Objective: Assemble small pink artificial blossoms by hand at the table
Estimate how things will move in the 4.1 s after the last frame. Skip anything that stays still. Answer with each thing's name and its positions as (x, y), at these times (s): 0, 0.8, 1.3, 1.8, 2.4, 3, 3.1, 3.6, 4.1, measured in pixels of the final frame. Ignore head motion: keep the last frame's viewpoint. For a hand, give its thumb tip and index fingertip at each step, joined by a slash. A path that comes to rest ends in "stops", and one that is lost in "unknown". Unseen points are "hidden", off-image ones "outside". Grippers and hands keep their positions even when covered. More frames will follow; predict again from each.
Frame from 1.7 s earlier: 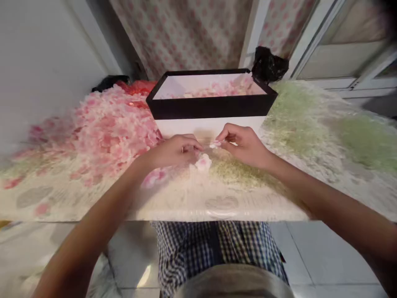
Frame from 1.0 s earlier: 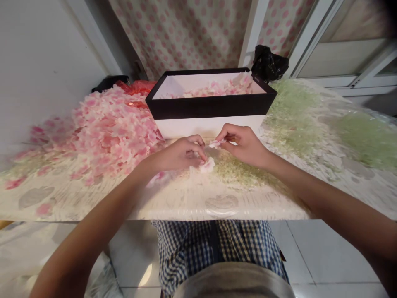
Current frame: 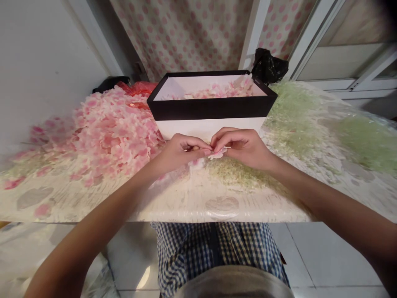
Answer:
pink blossom sprig: (197, 162) (201, 168) (216, 155) (221, 150) (213, 152) (213, 148) (214, 148) (209, 150) (209, 150)
small pale pink blossom: (217, 153) (219, 155) (221, 136) (225, 133) hidden hidden hidden hidden hidden
left hand: (213, 152)/(212, 153) (215, 155)/(213, 159) (205, 139)/(215, 138) (212, 147)/(213, 143) (205, 144)/(209, 126) (203, 139)/(202, 138) (204, 140)/(202, 138) (183, 132)/(189, 123) (170, 165)/(174, 161)
right hand: (215, 153)/(216, 155) (216, 155)/(219, 158) (218, 140)/(224, 137) (218, 135)/(224, 135) (217, 144)/(217, 148) (221, 156)/(223, 160) (223, 156)/(224, 159) (226, 147)/(220, 149) (225, 146)/(218, 147)

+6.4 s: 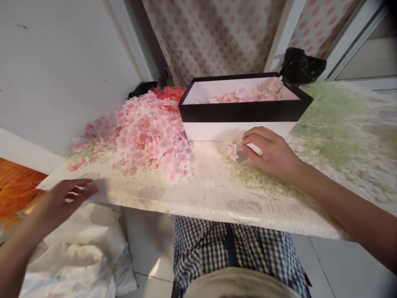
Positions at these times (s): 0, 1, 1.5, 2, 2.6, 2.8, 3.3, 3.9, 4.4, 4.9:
small pink blossom: hidden (223, 170) (227, 164) (231, 162) (235, 156) (234, 157) (232, 175) (223, 177) (232, 167) (255, 131)
right hand: (246, 145)/(243, 149) (240, 171)/(239, 166) (234, 177)/(239, 171) (233, 169)/(243, 168) (235, 156)/(234, 157) (234, 158)/(232, 159) (230, 177)/(231, 181) (229, 184)/(232, 188) (233, 166)/(229, 165) (253, 129)/(256, 129)

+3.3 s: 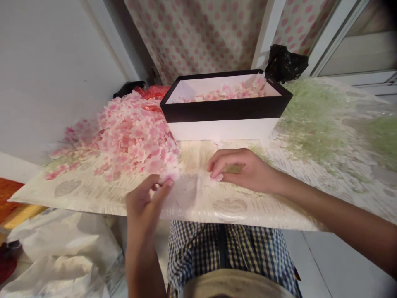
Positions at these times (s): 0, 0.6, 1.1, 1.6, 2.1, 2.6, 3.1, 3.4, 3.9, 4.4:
pink blossom sprig: hidden hidden hidden (216, 151) (219, 152) (221, 146) (207, 210) (212, 228) (212, 234) (220, 238)
small pink blossom: (215, 176) (206, 180) (215, 168) (238, 130) (236, 131) (237, 130) (229, 184) (228, 203) (229, 206) (228, 211)
left hand: (170, 181)/(166, 183) (203, 185)/(209, 185) (208, 184)/(214, 185) (210, 154)/(213, 151) (211, 145)/(215, 148) (211, 138)/(213, 139) (210, 183)/(214, 184) (215, 202)/(221, 199) (215, 208)/(219, 205) (218, 215)/(224, 219)
right hand: (214, 178)/(214, 182) (211, 186)/(214, 190) (217, 167)/(212, 166) (236, 128)/(239, 128) (233, 130)/(236, 131) (233, 129)/(236, 130) (228, 185)/(229, 182) (225, 200)/(227, 207) (227, 207)/(231, 214) (226, 212)/(234, 214)

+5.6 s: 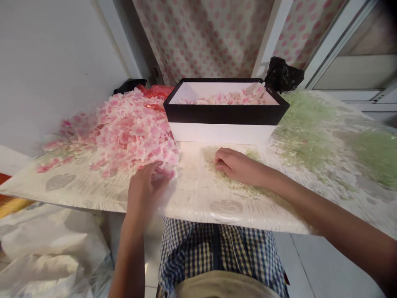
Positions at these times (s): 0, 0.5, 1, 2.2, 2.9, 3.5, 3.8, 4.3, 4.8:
small pink blossom: hidden hidden (200, 165) (214, 167) (213, 165) (213, 167) (214, 169) (220, 158) (218, 164)
pink fabric petal layer: hidden (173, 187) (173, 187) (173, 187) (173, 187) (173, 187) (173, 187) (173, 187) (187, 173)
left hand: (168, 175)/(162, 163) (162, 169)/(159, 162) (203, 163)/(203, 162) (214, 171)/(214, 170) (213, 169)/(212, 166) (214, 170)/(213, 168) (215, 171)/(217, 169) (175, 195)/(170, 187) (181, 169)/(181, 179)
right hand: (219, 165)/(220, 169) (220, 157)/(219, 162) (222, 157)/(221, 157) (215, 172)/(224, 175) (218, 171)/(225, 175) (216, 172)/(224, 176) (216, 172)/(222, 171) (217, 156)/(217, 155) (216, 166)/(214, 163)

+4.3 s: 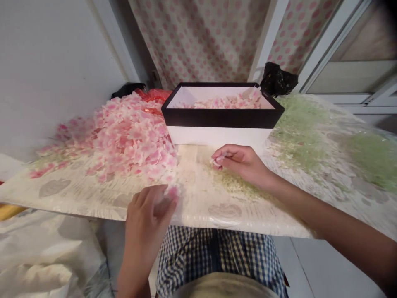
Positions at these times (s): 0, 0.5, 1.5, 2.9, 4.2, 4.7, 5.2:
small pink blossom: (218, 161) (215, 168) (210, 169) (295, 138) (218, 150) (243, 128) (232, 141)
pink fabric petal layer: (172, 192) (185, 177) (209, 171) hidden hidden hidden hidden
thin branched plastic stem: hidden hidden hidden hidden (216, 166) (239, 146) (231, 160)
left hand: (172, 199)/(167, 191) (178, 173)/(178, 183) (204, 171)/(211, 173) (174, 161)/(185, 166) (210, 174)/(212, 173) (235, 178)/(235, 176) (224, 167)/(228, 167)
right hand: (214, 160)/(214, 159) (213, 169)/(211, 167) (216, 170)/(215, 173) (295, 141)/(291, 139) (212, 152)/(216, 152) (240, 129)/(246, 126) (228, 140)/(233, 138)

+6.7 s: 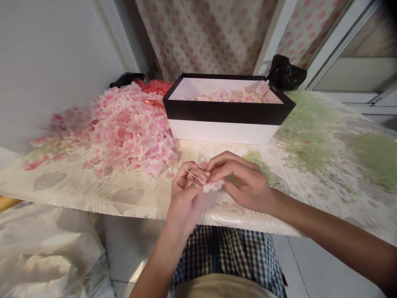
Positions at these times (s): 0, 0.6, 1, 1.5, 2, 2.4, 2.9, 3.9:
small pink blossom: (212, 185) (212, 186) (213, 184) (212, 179) (212, 176) (204, 168) (216, 182) (216, 182)
thin branched plastic stem: (195, 175) (196, 177) (196, 179) (197, 174) (205, 178) (213, 161) hidden hidden
left hand: (212, 179)/(197, 172) (212, 178)/(198, 176) (214, 179)/(198, 181) (198, 182)/(186, 157) (199, 183)/(205, 177) (188, 172)/(191, 176) (189, 172)/(196, 169) (200, 161)/(198, 153)
right hand: (216, 179)/(210, 186) (217, 177)/(212, 185) (218, 178)/(215, 186) (220, 175)/(214, 182) (210, 178)/(213, 177) (220, 163)/(214, 164) (226, 167)/(225, 173) (225, 159)/(218, 159)

